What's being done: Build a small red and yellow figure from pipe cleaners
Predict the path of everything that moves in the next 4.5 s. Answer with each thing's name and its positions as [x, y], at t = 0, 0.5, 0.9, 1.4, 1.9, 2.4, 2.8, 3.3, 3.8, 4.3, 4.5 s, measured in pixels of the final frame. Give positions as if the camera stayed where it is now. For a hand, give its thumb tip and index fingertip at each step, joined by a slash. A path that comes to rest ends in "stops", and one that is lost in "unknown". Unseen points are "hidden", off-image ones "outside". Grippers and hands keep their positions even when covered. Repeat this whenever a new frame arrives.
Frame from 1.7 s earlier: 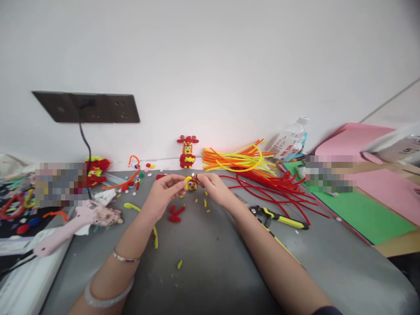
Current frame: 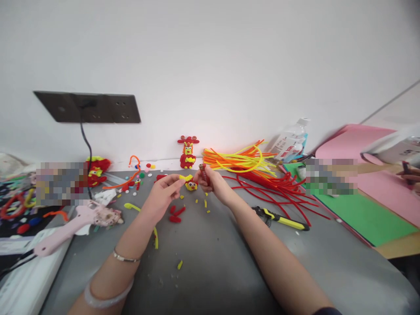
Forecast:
short yellow pipe cleaner piece: [186, 179] [185, 176] [185, 176] [186, 179] [188, 190] [188, 189] [189, 190] [185, 178] stops
red lighter: [203, 173] [199, 179] [199, 179] [200, 179] [199, 186] [198, 186] [199, 187] [200, 180] [199, 182] [211, 171] [211, 172]
left hand: [187, 180]/[183, 181] [186, 178]/[182, 181] [187, 179]/[183, 181] [187, 181]/[183, 184] [189, 191]/[183, 196] [190, 191]/[183, 196] [189, 191]/[183, 196] [186, 179]/[182, 184] [188, 180]/[184, 185] stops
right hand: [202, 167]/[198, 182] [194, 173]/[206, 183] [194, 173]/[205, 184] [200, 173]/[209, 183] [197, 184]/[207, 191] [196, 187]/[207, 192] [197, 186]/[207, 191] [200, 178]/[210, 186] [198, 179]/[207, 188] [211, 163]/[215, 176] [212, 165]/[217, 172]

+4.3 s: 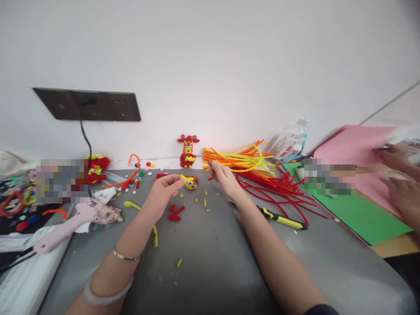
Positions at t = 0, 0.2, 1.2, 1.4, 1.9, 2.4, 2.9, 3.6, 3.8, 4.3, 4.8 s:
short yellow pipe cleaner piece: [186, 179] [186, 179] [196, 216] [198, 230] [189, 242] stops
red lighter: [211, 170] [211, 171] [210, 179] [209, 179] [212, 184] stops
pink hot glue gun: [85, 214] [85, 214] [85, 214] [85, 214] [85, 214] [87, 214] outside [212, 246] [315, 271] hidden outside
left hand: [188, 181]/[184, 182] [188, 182]/[185, 182] [200, 217]/[193, 218] [200, 237]/[192, 237] [189, 243]/[178, 252] [64, 238]/[61, 228] outside outside outside [90, 312]/[102, 302] [109, 307]/outside
right hand: [211, 162]/[215, 175] [212, 164]/[216, 171] [208, 173]/[216, 175] [215, 173]/[218, 175] [226, 193]/[221, 196] [236, 191]/[228, 194] [240, 193]/[232, 195] outside/[171, 299] outside unknown

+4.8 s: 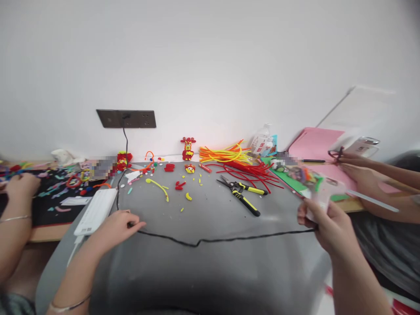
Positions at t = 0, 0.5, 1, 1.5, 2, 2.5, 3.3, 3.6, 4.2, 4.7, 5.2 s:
short yellow pipe cleaner piece: [188, 197] [189, 198] [191, 191] [181, 168] [184, 172] [184, 171] [181, 168] [176, 168] stops
pink hot glue gun: [322, 189] [235, 184] [227, 176] [207, 170] [205, 173] [205, 174] [211, 172] [208, 183] [206, 192] [203, 198] [203, 198]
left hand: [145, 222]/[135, 233] [189, 196]/[187, 196] [190, 190]/[188, 192] [181, 171]/[179, 171] [181, 173]/[181, 173] [181, 174]/[182, 173] [178, 170]/[177, 171] [174, 169]/[173, 169] stops
right hand: [302, 198]/[305, 208] [234, 192]/[233, 199] [227, 179]/[220, 184] [205, 175]/[200, 180] [203, 178]/[199, 184] [202, 178]/[200, 186] [213, 177]/[210, 189] [209, 194]/[209, 186] [208, 206]/[211, 192] [196, 177]/[197, 176] [186, 175]/[185, 176]

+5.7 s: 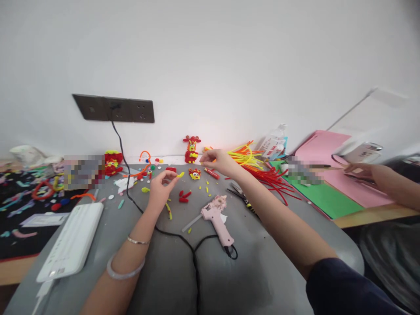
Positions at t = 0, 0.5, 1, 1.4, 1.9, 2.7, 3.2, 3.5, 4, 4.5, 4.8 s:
short yellow pipe cleaner piece: [180, 175] [189, 181] [190, 182] [189, 182] [189, 183] [184, 184] stops
left hand: [179, 177]/[177, 177] [186, 183]/[184, 183] [187, 183]/[186, 183] [187, 184]/[186, 184] [188, 184]/[186, 184] [183, 185]/[180, 185] [175, 183]/[173, 183] [173, 182]/[174, 181] [171, 175]/[171, 178] [187, 202]/[185, 199] [183, 192]/[180, 192]
right hand: [202, 165]/[201, 164] [192, 174]/[193, 175] [191, 178]/[189, 181] [190, 180]/[190, 182] [191, 180]/[191, 181] [230, 189]/[228, 191] [238, 213]/[233, 214] [237, 214]/[232, 215] [213, 230]/[230, 229] [215, 234]/[232, 234] [211, 235]/[229, 232]

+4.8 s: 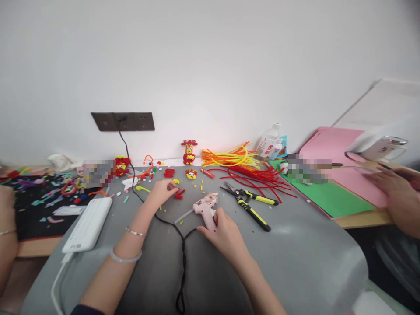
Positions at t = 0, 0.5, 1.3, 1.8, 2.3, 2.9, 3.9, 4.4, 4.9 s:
pink hot glue gun: [206, 207] [215, 207] [212, 194] [201, 190] [199, 190] [198, 191] [197, 191] [201, 192] [214, 209]
left hand: [178, 189]/[176, 190] [178, 189]/[174, 188] [176, 189]/[171, 191] [175, 190]/[174, 186] [177, 191]/[176, 188] [177, 192]/[175, 189] [176, 190]/[174, 186] [172, 187]/[168, 185] [170, 186]/[166, 185]
right hand: [200, 227]/[216, 224] [216, 221]/[223, 218] [211, 202]/[204, 203] [201, 197]/[193, 201] [200, 198]/[194, 204] [199, 199]/[195, 205] [198, 199]/[196, 206] [205, 200]/[197, 202] [220, 226]/[220, 212]

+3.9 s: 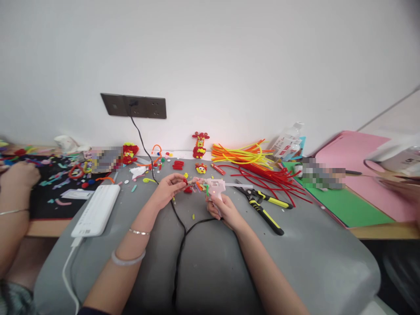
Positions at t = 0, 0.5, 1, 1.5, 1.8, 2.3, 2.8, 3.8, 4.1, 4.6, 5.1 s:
pink hot glue gun: [215, 187] [220, 189] [231, 208] [218, 210] [211, 215] stops
small red pipe cleaner piece: [185, 180] [182, 178] [180, 177] [178, 176] [178, 175] [177, 176] [184, 182] stops
bent red pipe cleaner piece: [188, 190] [188, 190] [188, 190] [188, 190] [188, 190] [189, 187] [190, 181] stops
left hand: [187, 183]/[184, 179] [184, 180]/[179, 178] [182, 179]/[176, 177] [179, 176]/[173, 175] [179, 177]/[174, 175] [179, 178]/[173, 176] [186, 184]/[181, 182] [187, 184]/[181, 183] [187, 185]/[181, 183] [187, 183]/[183, 182] [186, 183]/[185, 182]
right hand: [211, 195]/[206, 202] [220, 196]/[209, 197] [231, 225]/[231, 210] [221, 227]/[229, 210] [212, 198]/[212, 194] [190, 189]/[191, 190] [190, 179]/[192, 180] stops

